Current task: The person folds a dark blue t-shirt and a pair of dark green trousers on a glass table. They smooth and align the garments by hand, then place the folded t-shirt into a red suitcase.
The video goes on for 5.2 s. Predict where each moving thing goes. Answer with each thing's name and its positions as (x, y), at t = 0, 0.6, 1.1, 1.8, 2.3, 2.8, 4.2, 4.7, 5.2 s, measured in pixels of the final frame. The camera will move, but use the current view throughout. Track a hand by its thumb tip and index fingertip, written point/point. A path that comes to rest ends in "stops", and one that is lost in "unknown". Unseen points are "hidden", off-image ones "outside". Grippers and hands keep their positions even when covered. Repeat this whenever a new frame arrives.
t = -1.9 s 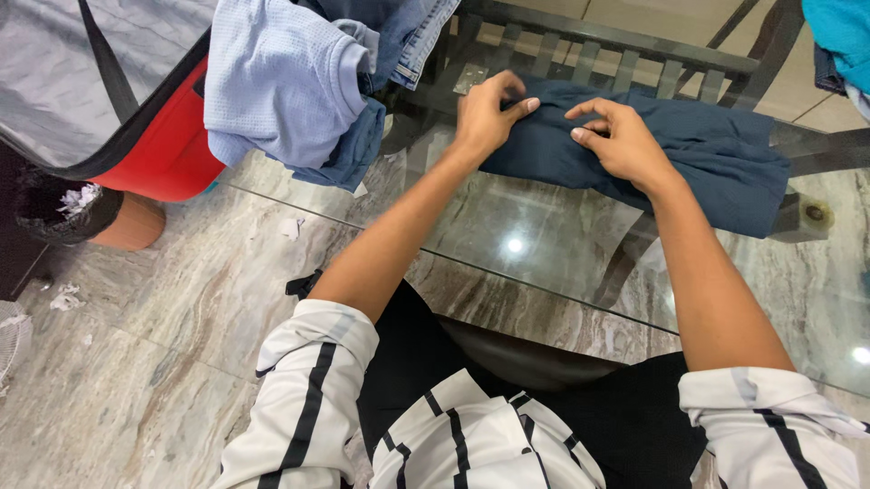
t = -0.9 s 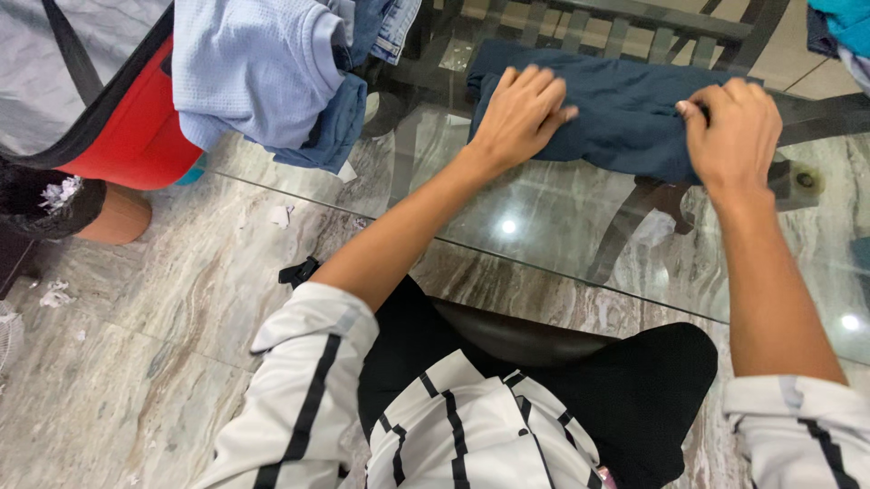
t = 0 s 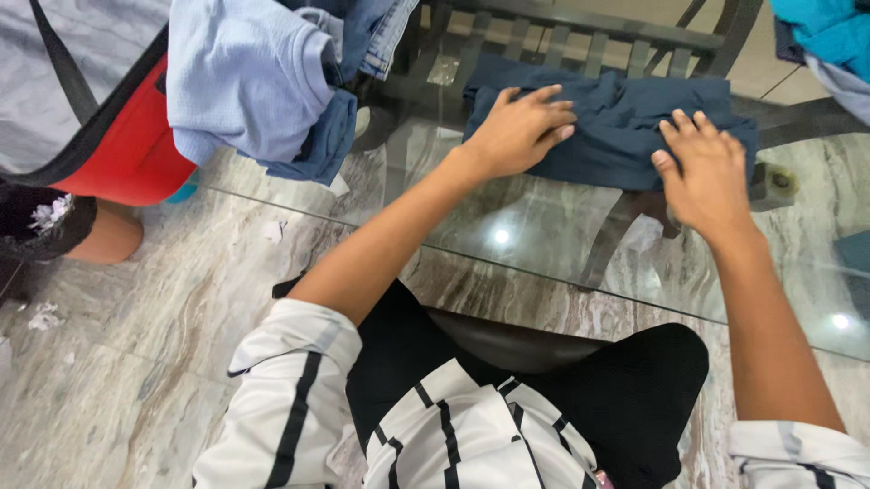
dark blue t-shirt: (612, 126) (597, 126) (598, 116) (583, 124) (572, 134) (575, 131) (604, 131) (609, 116) (594, 98)
left hand: (560, 135)/(564, 123) (529, 147)/(512, 109) (541, 118)/(535, 86) (591, 122)/(598, 97) (661, 129)/(655, 116) (657, 118)/(641, 124) (546, 133)/(560, 113) (553, 137)/(558, 107) (574, 128)/(571, 116)
right hand: (660, 159)/(665, 133) (666, 153)/(684, 112) (582, 121)/(598, 86) (694, 129)/(698, 117) (697, 110)/(700, 102) (692, 99)/(693, 101) (627, 97)/(651, 52) (594, 94)/(637, 66) (585, 83)/(591, 55)

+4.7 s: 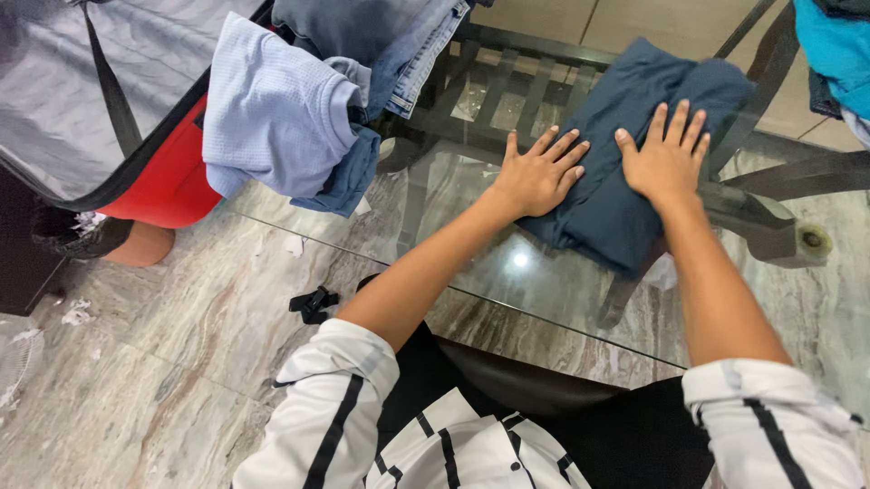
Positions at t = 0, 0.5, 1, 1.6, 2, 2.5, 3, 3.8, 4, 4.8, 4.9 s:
dark blue t-shirt: (635, 156) (619, 139) (629, 142) (632, 137) (627, 151) (636, 146) (632, 151) (624, 181) (622, 222) (620, 202) (616, 209)
left hand: (576, 175)/(582, 144) (598, 169)/(595, 156) (571, 209)/(579, 198) (564, 218)/(578, 198) (573, 224)/(579, 205) (595, 132)/(577, 121) (589, 168)/(582, 116) (569, 242)/(575, 214) (583, 187)/(589, 197) (584, 182)/(563, 160) (581, 186)/(564, 161)
right hand: (619, 134)/(666, 106) (611, 123)/(618, 95) (651, 256)/(648, 218) (637, 236)/(639, 204) (649, 243)/(645, 226) (688, 174)/(697, 153) (673, 190)/(706, 158) (645, 266)/(626, 227) (661, 241)/(648, 215) (632, 184)/(671, 176) (622, 204)/(659, 188)

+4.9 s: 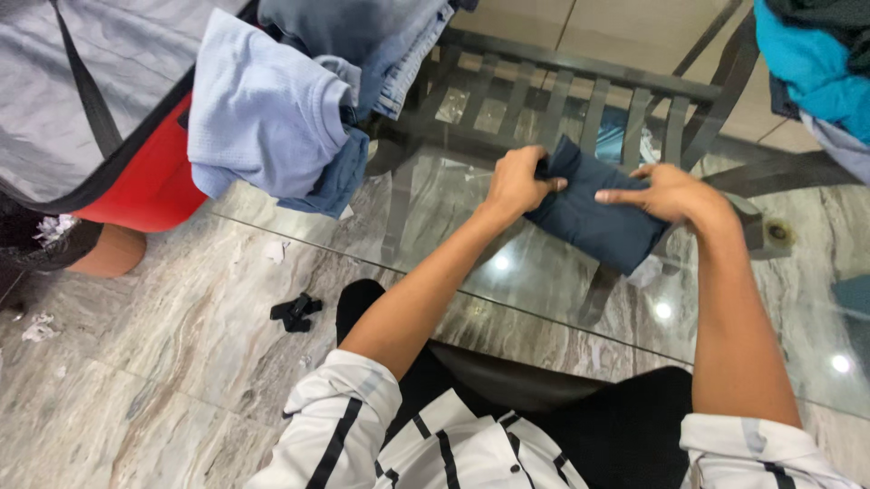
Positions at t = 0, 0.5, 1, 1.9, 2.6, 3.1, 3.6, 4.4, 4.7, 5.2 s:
dark blue t-shirt: (598, 206) (581, 181) (500, 145) (341, 61) (342, 39) (318, 52) (329, 51) (268, 39) stops
left hand: (564, 185)/(548, 161) (537, 159)/(495, 133) (485, 135)/(462, 99) (325, 73)/(313, 41) (309, 48)/(283, 1) (333, 50)/(322, 14) (331, 60)/(320, 17) (506, 71)/(501, 69) (621, 151)/(618, 148) (724, 221)/(732, 216)
right hand: (604, 201)/(638, 186) (607, 167)/(602, 159) (522, 134)/(544, 71) (353, 51)/(333, 16) (360, 13)/outside (335, 29)/outside (334, 46)/(323, 6) (496, 78)/(486, 52) (612, 160)/(609, 141) (840, 223)/outside

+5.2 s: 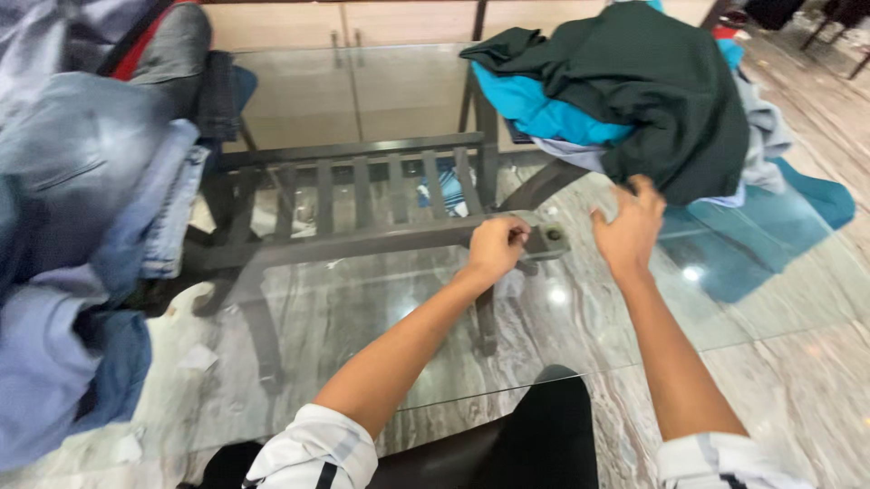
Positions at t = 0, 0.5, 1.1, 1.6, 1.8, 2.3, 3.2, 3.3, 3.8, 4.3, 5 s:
dark green trousers: (646, 92) (667, 83) (558, 116) (475, 169) (439, 190) (392, 236) (357, 281) (347, 298) (367, 281) (367, 286) (407, 351)
left hand: (523, 236)/(527, 230) (528, 239)/(535, 231) (521, 226)/(489, 178) (425, 211)/(440, 217) (385, 230)/(387, 224) (294, 242)/(317, 236) (299, 305)/(299, 233) (308, 277)/(305, 208) (387, 262)/(353, 254) (273, 252)/(306, 238) (174, 215)/(218, 207)
right hand: (592, 209)/(611, 185) (649, 174)/(669, 168) (523, 186)/(531, 172) (473, 277)/(472, 213) (459, 264)/(445, 238) (382, 264)/(388, 245) (424, 288)/(412, 260) (411, 302)/(402, 270) (381, 279)/(376, 279) (444, 232)/(447, 222) (560, 244)/(564, 221)

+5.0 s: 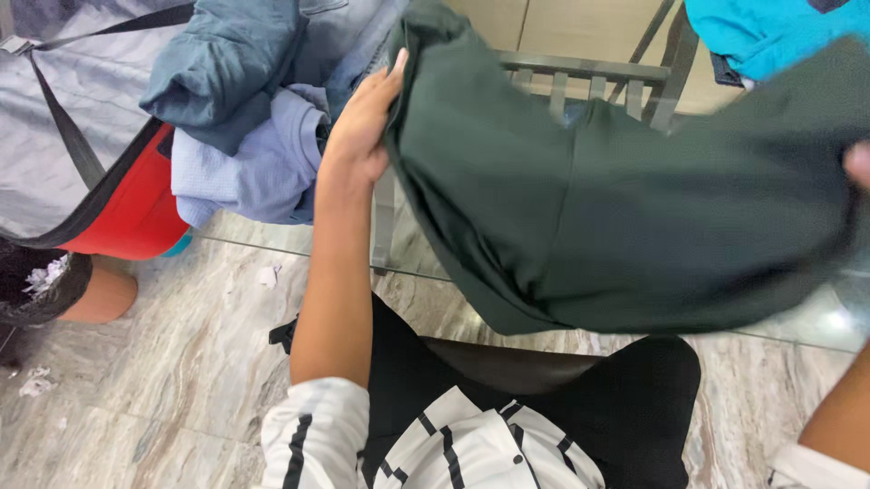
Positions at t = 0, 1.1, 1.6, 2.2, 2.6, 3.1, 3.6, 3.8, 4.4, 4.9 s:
dark green trousers: (598, 204) (558, 129) (560, 121) (567, 114) (564, 110) (601, 159) (583, 170) (569, 166) (569, 125) (575, 88)
left hand: (396, 60)/(424, 66) (436, 112)/(407, 111) (542, 169)/(501, 195) (531, 145)/(508, 137) (460, 143)/(457, 124) (434, 122)/(447, 128) (457, 114)/(422, 116) (517, 135)/(485, 122) (594, 182)/(565, 144) (571, 114)/(554, 120)
right hand: (737, 193)/(745, 174) (655, 98)/(711, 68) (579, 179)/(587, 185) (551, 161)/(558, 144) (656, 120)/(670, 119) (779, 108)/(789, 98) (705, 149)/(710, 148) (623, 152)/(650, 144) (594, 103)/(612, 80) (579, 195)/(582, 176)

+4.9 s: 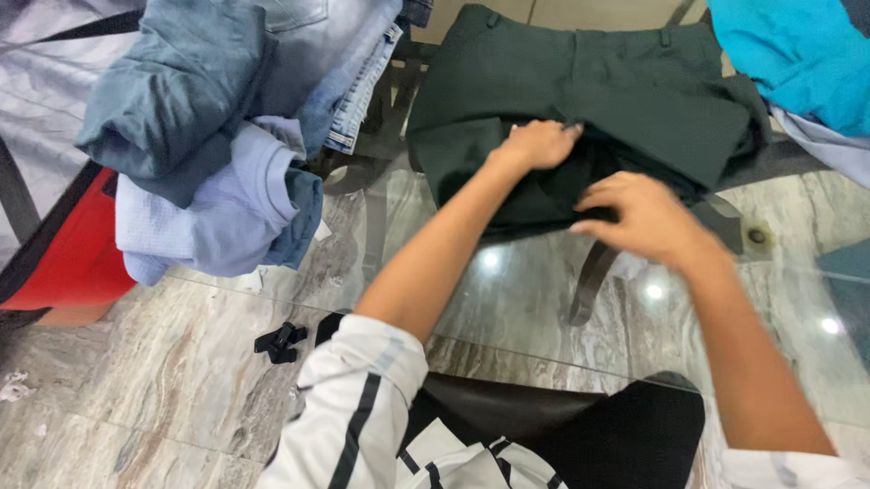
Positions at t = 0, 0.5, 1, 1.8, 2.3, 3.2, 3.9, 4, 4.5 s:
dark green trousers: (585, 115) (579, 124) (599, 196) (612, 227) (604, 195) (585, 244) (535, 214) (525, 213) (580, 176)
left hand: (579, 128)/(560, 130) (506, 123)/(491, 116) (491, 117)/(485, 95) (516, 191)/(496, 163) (414, 145)/(406, 151) (466, 165)/(465, 141) (446, 229)/(419, 202) (431, 247)/(409, 212) (489, 193)/(481, 137)
right hand: (582, 233)/(587, 210) (613, 168)/(605, 152) (593, 262)/(580, 225) (581, 274)/(592, 206) (663, 245)/(683, 176) (555, 259)/(575, 205) (563, 261)/(568, 264) (563, 225)/(569, 219) (479, 245)/(490, 209)

